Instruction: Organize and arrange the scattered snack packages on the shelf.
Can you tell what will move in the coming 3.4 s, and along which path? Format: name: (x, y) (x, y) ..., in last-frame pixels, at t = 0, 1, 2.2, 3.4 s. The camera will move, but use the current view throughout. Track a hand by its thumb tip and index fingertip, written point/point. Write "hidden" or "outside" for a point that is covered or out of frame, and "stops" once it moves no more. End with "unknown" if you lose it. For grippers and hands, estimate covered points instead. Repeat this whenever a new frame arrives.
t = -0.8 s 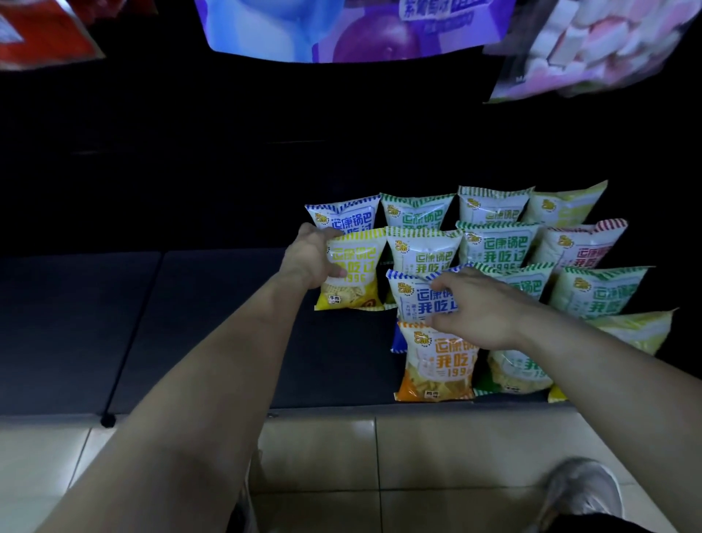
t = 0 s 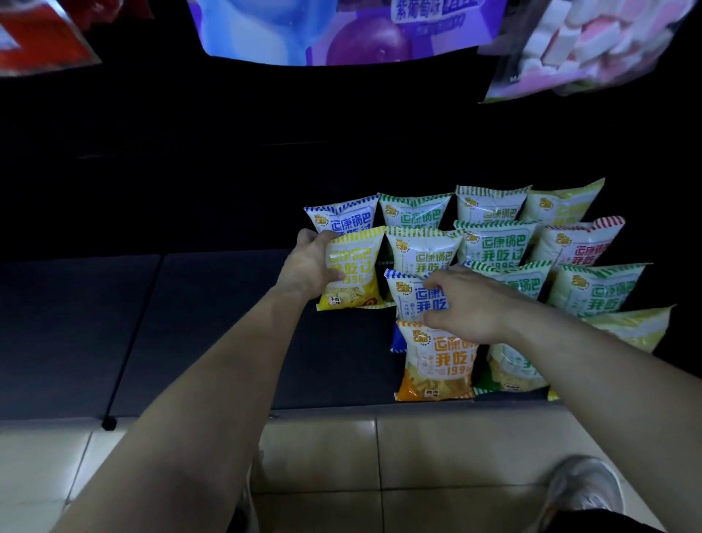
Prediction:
orange and white snack bag: (439, 362) (448, 357) (421, 345) (421, 345)
green and white snack bag: (512, 363) (516, 357) (555, 360) (547, 351)
pale yellow snack bag: (625, 336) (625, 336) (607, 359) (596, 344)
left hand: (342, 274)/(334, 231) (468, 392)/(448, 305) (554, 402)/(550, 312) (522, 369)/(557, 309)
right hand: (414, 313)/(421, 277) (532, 393)/(520, 306) (606, 406)/(615, 316) (607, 392)/(614, 318)

